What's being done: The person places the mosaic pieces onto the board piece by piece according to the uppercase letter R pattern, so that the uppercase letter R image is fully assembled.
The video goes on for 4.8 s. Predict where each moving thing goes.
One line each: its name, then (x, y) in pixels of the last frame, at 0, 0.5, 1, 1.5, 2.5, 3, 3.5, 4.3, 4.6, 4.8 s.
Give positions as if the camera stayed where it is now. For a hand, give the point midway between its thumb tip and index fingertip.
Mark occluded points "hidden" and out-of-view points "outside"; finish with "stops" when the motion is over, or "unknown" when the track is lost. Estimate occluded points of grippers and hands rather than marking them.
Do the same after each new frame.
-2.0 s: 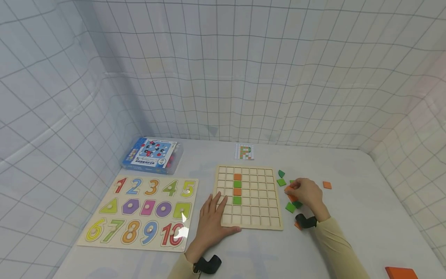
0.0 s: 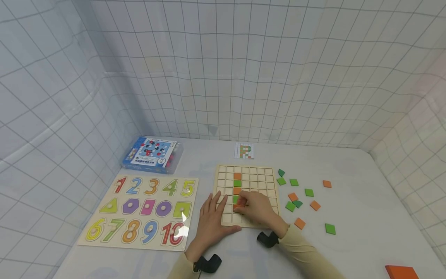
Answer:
right hand: (230, 208) (231, 208) (231, 209) (242, 198) (287, 170) (290, 175) (288, 179) (286, 183) stops

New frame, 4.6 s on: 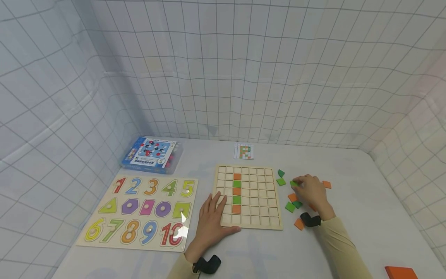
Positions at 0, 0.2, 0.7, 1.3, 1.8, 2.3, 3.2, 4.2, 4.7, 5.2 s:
light green square tile: (294, 184) (295, 184) (295, 187) (279, 187) (251, 205) (240, 217) (236, 219) stops
right hand: (286, 185) (287, 185) (288, 187) (272, 189) (244, 208) (233, 219) (230, 218) (233, 218) (248, 202) (271, 186)

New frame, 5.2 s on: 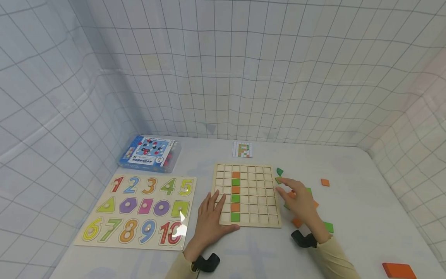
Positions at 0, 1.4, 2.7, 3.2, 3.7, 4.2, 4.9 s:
light green square tile: (309, 191) (309, 191) (307, 193) (307, 194) (305, 196) (286, 181) (250, 174)
right hand: (270, 184) (295, 186) (298, 195) (298, 195) (297, 196) (278, 181) (244, 174)

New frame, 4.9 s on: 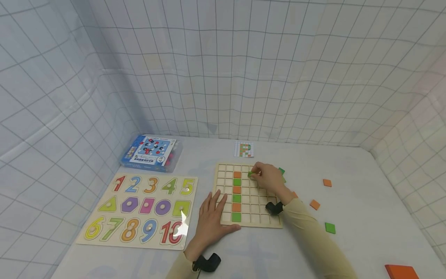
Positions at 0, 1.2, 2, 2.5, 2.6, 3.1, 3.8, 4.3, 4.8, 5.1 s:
right hand: (245, 174) (240, 175) (269, 172) (282, 178) (283, 180) (284, 186) (283, 192) stops

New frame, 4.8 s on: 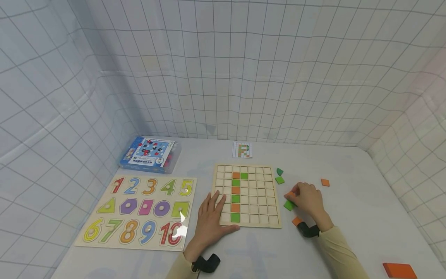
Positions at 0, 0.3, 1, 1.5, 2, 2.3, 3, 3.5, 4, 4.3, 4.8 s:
orange square tile: (292, 195) (291, 194) (292, 192) (283, 183) (260, 173) (253, 176) stops
right hand: (283, 195) (282, 195) (281, 195) (273, 185) (251, 174) (246, 174) (245, 176) (247, 172) (260, 162) (266, 162) (269, 167)

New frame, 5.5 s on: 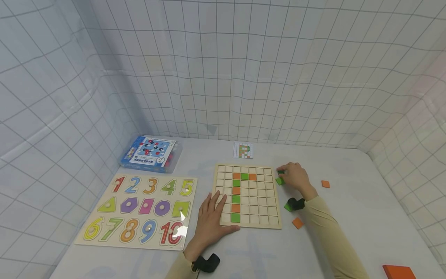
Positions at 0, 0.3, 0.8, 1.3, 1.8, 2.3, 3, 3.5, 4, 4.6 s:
dark green tile: (281, 172) (282, 172) (283, 172) (284, 173) (287, 174) (273, 172) (260, 178) stops
right hand: (272, 173) (274, 173) (276, 174) (279, 175) (278, 174) (264, 173) (253, 177) stops

